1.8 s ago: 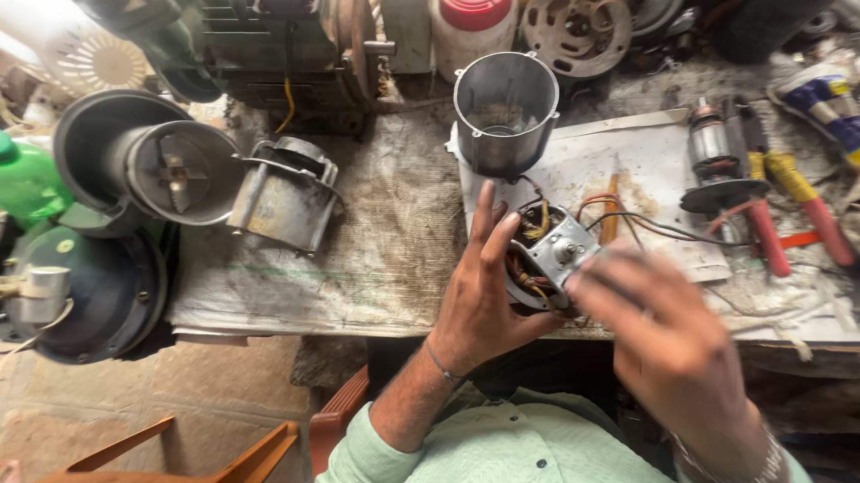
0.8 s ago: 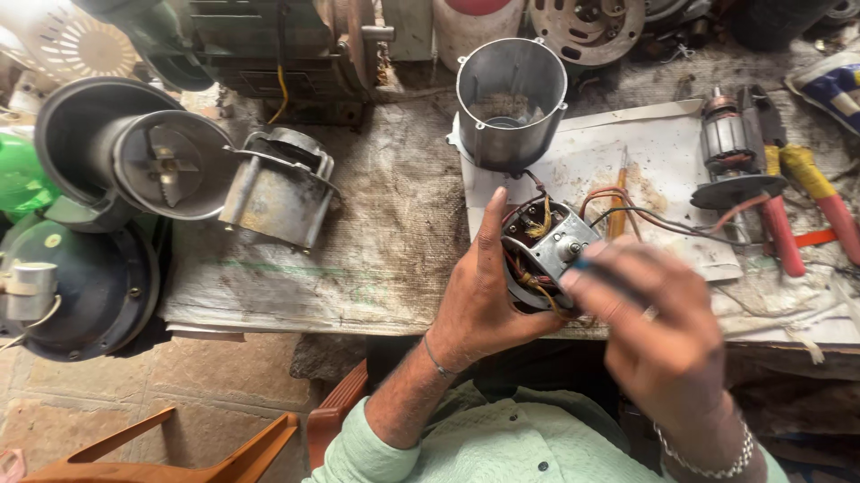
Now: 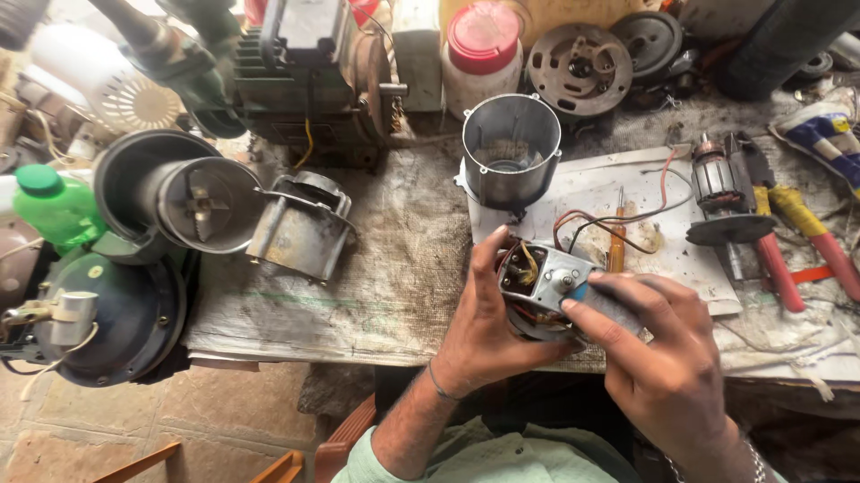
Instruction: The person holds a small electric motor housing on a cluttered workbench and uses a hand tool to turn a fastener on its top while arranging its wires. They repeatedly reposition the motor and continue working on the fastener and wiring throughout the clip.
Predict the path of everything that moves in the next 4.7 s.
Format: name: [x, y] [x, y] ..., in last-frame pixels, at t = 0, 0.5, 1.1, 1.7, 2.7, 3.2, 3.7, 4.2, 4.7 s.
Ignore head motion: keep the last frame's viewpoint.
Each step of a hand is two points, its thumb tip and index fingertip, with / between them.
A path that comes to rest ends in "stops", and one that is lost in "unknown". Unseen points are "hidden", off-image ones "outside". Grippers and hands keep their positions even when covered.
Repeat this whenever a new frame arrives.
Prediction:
dark hand tool with blue tip: [605, 303] [617, 297] [639, 306] [626, 310] [627, 293] [622, 310] [630, 289] [630, 286] [623, 302]
left hand: [569, 350]/[497, 228] [593, 339]/[485, 224] [589, 346]/[505, 237] [579, 346]/[496, 233] [579, 340]/[503, 239] [575, 341]/[510, 237] [580, 340]/[515, 242] [581, 341]/[512, 240] [571, 340]/[515, 238]
right hand: [618, 332]/[574, 301] [624, 323]/[584, 290] [646, 321]/[601, 295] [635, 332]/[591, 305] [638, 313]/[597, 288] [622, 338]/[581, 313] [641, 312]/[600, 292] [644, 312]/[600, 289] [620, 328]/[583, 303]

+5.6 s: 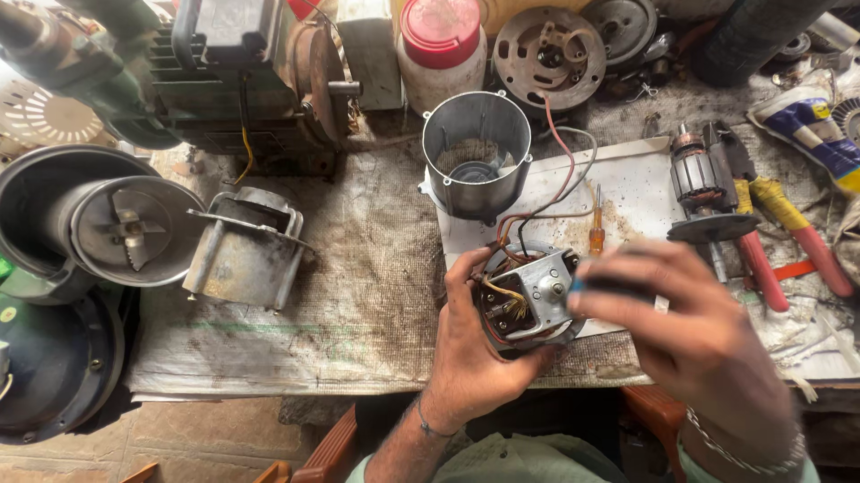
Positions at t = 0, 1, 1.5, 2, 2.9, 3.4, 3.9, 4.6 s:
dark hand tool with blue tip: [614, 287] [602, 312] [611, 303] [612, 281] [605, 275] [601, 291] [594, 318] [595, 321]
right hand: [622, 320]/[573, 298] [613, 351]/[562, 321] [615, 343]/[564, 316] [629, 318]/[583, 288] [629, 313]/[584, 283] [621, 321]/[571, 300] [615, 354]/[559, 325] [625, 373]/[557, 328]

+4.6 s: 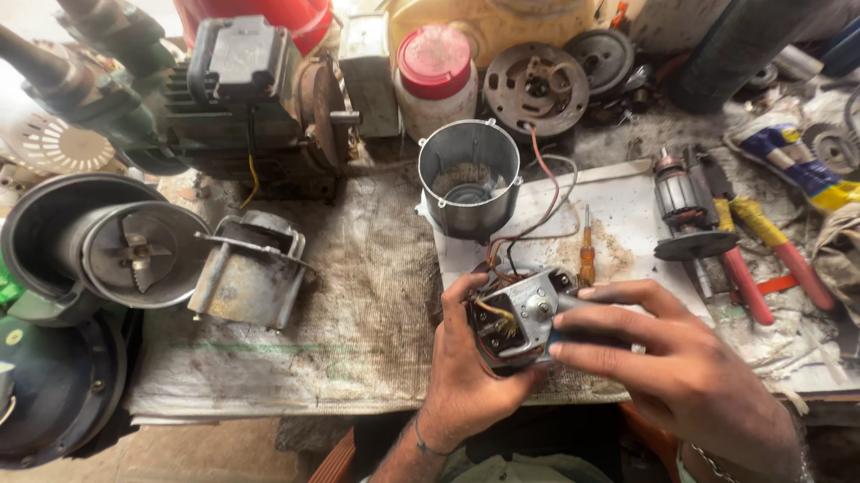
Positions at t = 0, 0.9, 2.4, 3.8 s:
dark hand tool with blue tip: [590, 338] [595, 309] [592, 302] [597, 317]
right hand: [621, 390]/[552, 345] [623, 338]/[567, 312] [615, 329]/[562, 308] [614, 354]/[563, 320]

